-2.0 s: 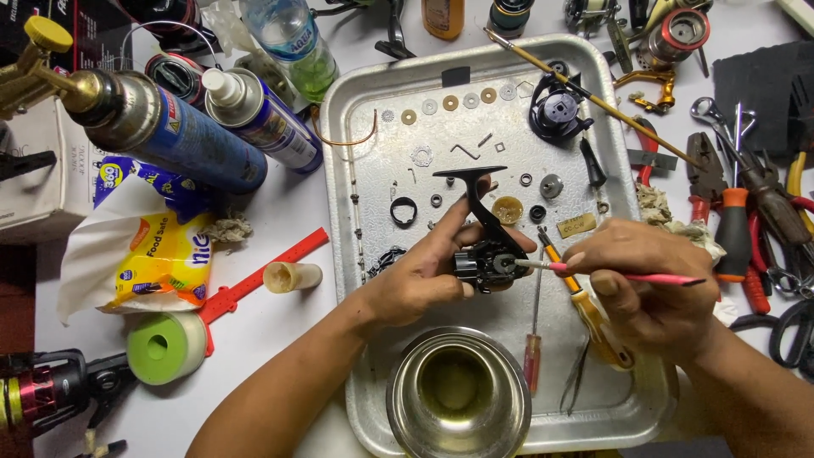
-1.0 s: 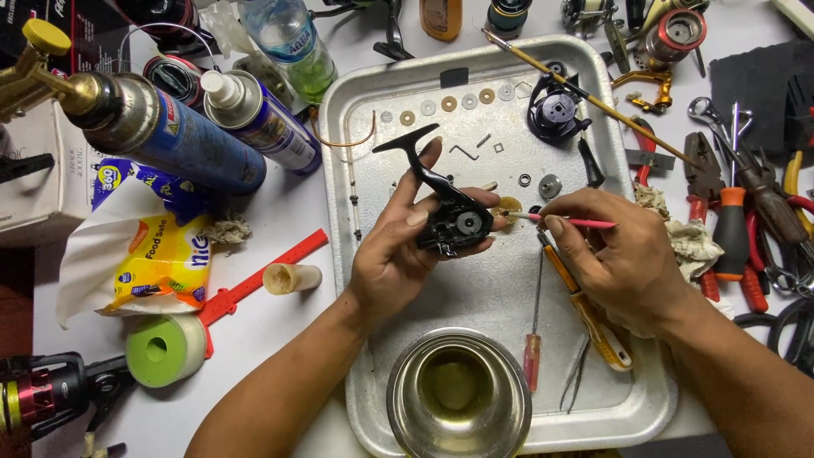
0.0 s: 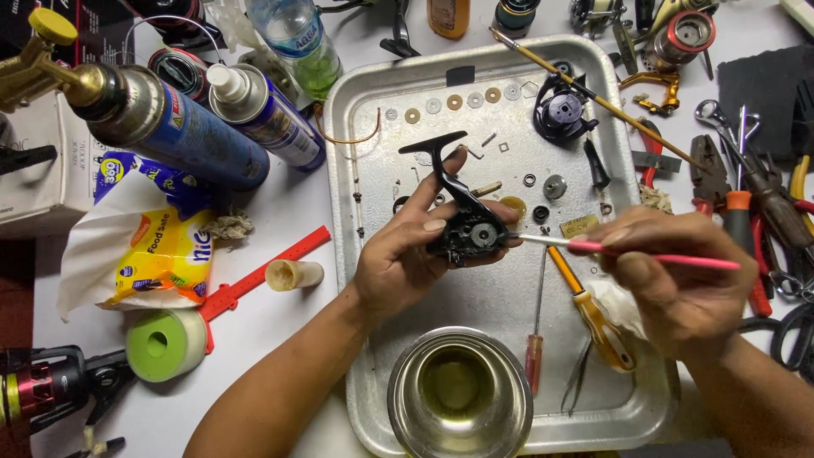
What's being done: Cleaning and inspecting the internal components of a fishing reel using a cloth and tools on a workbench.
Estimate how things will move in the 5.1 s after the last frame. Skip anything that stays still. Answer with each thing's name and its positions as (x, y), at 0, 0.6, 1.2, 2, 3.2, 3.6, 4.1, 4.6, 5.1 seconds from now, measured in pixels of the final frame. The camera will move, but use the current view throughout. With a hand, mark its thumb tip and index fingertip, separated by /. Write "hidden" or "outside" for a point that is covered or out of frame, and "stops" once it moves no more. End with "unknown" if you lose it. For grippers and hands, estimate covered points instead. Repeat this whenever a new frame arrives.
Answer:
black fishing reel body: (472, 230) (483, 242) (485, 242) (484, 232) (453, 226) (451, 234) (458, 235) (463, 239) (456, 243)
pink-handled brush: (623, 252) (574, 257) (574, 259) (641, 236) (558, 233) (597, 239) (546, 302) (536, 301) (538, 303)
left hand: (438, 223)/(464, 154) (452, 234)/(476, 156) (457, 235)/(477, 158) (452, 276)/(466, 152) (452, 204)/(472, 185) (452, 201)/(463, 193) (456, 203)/(461, 192) (469, 226)/(473, 205) (473, 287)/(456, 210)
right hand: (625, 263)/(624, 247) (571, 268)/(561, 251) (573, 269)/(563, 255) (650, 244)/(641, 227) (547, 240)/(546, 226) (592, 245)/(594, 234) (545, 313)/(542, 299) (529, 315)/(521, 299) (554, 336)/(548, 311)

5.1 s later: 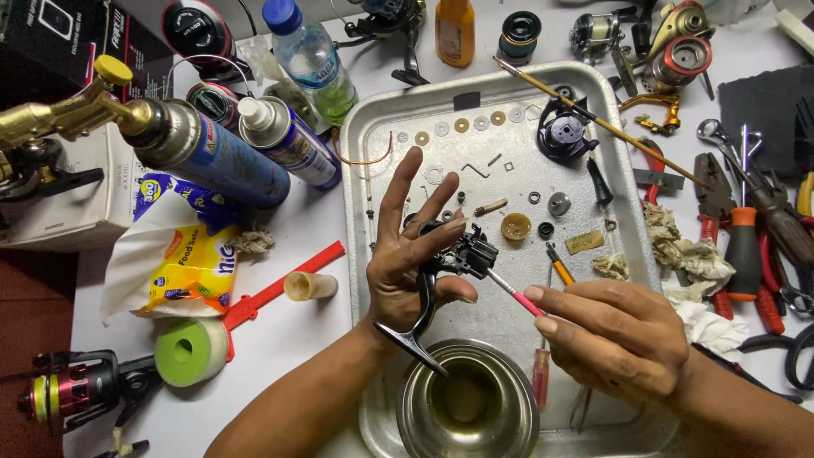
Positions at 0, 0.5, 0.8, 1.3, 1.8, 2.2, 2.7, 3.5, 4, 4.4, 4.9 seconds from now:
black fishing reel body: (458, 256) (458, 259) (454, 261) (454, 262) (449, 256) (447, 251) (416, 228) (476, 268) (479, 271) stops
pink-handled brush: (537, 313) (546, 286) (553, 293) (548, 282) (549, 274) (542, 275) (556, 262) (592, 272) (582, 272) (583, 268) (605, 271)
left hand: (474, 297)/(457, 225) (484, 292)/(458, 216) (483, 292)/(460, 228) (484, 289)/(458, 221) (487, 287)/(438, 211) (483, 280)/(431, 207) (441, 238)/(399, 187) (507, 301)/(437, 209) (510, 304)/(445, 212) (514, 303)/(449, 213) (514, 305)/(453, 220)
right hand: (552, 345)/(545, 320) (549, 297)/(549, 283) (549, 302)/(544, 276) (548, 295)/(546, 270) (539, 286)/(535, 270) (545, 283)/(532, 283) (575, 270)/(569, 282) (631, 287)/(610, 261) (611, 285)/(595, 263) (616, 284)/(597, 263) (648, 282)/(629, 265)

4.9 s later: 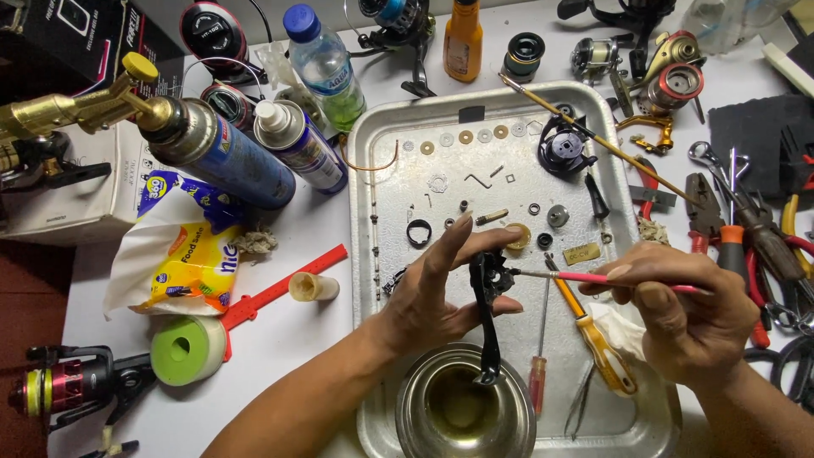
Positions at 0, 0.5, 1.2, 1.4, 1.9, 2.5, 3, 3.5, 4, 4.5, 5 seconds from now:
black fishing reel body: (490, 277) (495, 282) (498, 285) (498, 284) (489, 275) (430, 225) (434, 233) (448, 241) (455, 240) (459, 243) (449, 237)
pink-handled brush: (604, 280) (593, 294) (580, 296) (591, 297) (586, 282) (624, 175) (591, 233) (573, 242) stops
small soiled tissue scrap: hidden hidden hidden hidden hidden (605, 282) (605, 282) (605, 282) (605, 282) (605, 282) (623, 266)
left hand: (518, 309)/(465, 224) (518, 323)/(466, 220) (520, 326)/(476, 220) (516, 326)/(474, 218) (510, 319)/(458, 191) (437, 230)/(403, 154) (423, 235)/(435, 162) (440, 252)/(450, 170) (443, 239)/(472, 188) (441, 242)/(480, 194) (415, 212)/(468, 188)
right hand: (646, 291)/(627, 274) (644, 310)/(620, 288) (622, 310)/(594, 294) (641, 305)/(616, 293) (646, 305)/(618, 290) (626, 240)/(626, 224) (611, 247)/(614, 224) (587, 259)/(600, 228) (656, 334)/(657, 294) (613, 294)/(618, 276) (629, 282)/(627, 254)

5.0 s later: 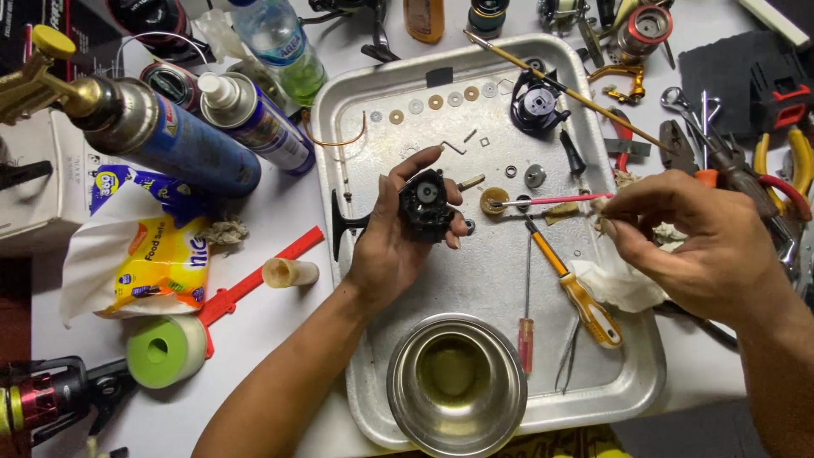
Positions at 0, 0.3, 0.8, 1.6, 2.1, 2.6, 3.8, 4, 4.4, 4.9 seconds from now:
black fishing reel body: (424, 206) (430, 217) (440, 240) (451, 244) (446, 239) (436, 228) (429, 217) (431, 216) (401, 227) (430, 291)
small soiled tissue scrap: (603, 219) (525, 242) (470, 254) (472, 254) (461, 253) (473, 293) (493, 245) (493, 245) (464, 243) (208, 198)
left hand: (385, 182)/(440, 153) (398, 221)/(446, 157) (430, 303)/(452, 179) (405, 277)/(454, 169) (422, 294)/(437, 171) (400, 271)/(419, 153) (449, 222)/(456, 185) (448, 219)/(456, 186) (421, 238)/(434, 189) (481, 313)/(490, 275)
right hand: (609, 235)/(606, 207) (536, 263)/(524, 228) (481, 268)/(477, 249) (482, 271)/(475, 252) (482, 285)/(455, 253) (480, 304)/(464, 288) (638, 180)/(641, 164) (570, 267)/(561, 241) (482, 259)/(497, 253) (257, 191)/(212, 169)

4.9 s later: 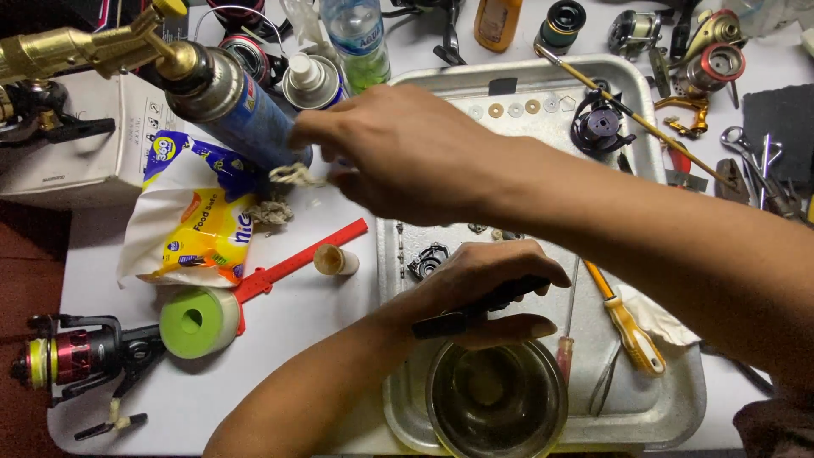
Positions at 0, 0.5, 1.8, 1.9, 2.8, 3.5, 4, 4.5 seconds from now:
black fishing reel body: (499, 298) (497, 258) (506, 269) (500, 269) (495, 280) (480, 276) (471, 264) (473, 249)
small soiled tissue scrap: (295, 177) (290, 212) stops
large crumpled soiled tissue: (719, 260) (715, 268) (680, 236) (622, 227) (616, 251) (632, 266) (762, 282) (762, 282)
left hand: (552, 326)/(565, 290) (534, 251)/(545, 237) (559, 292)/(563, 251) (562, 299)/(563, 248) (551, 270)/(558, 240) (545, 256)/(540, 261) (540, 250)/(543, 260) (531, 241)/(545, 247)
right hand: (341, 177)/(302, 149) (708, 282)/(701, 250) (697, 245)/(689, 211) (633, 236)/(627, 183) (572, 268)/(571, 244) (585, 277)/(585, 257) (644, 296)/(655, 220) (579, 276)/(569, 262)

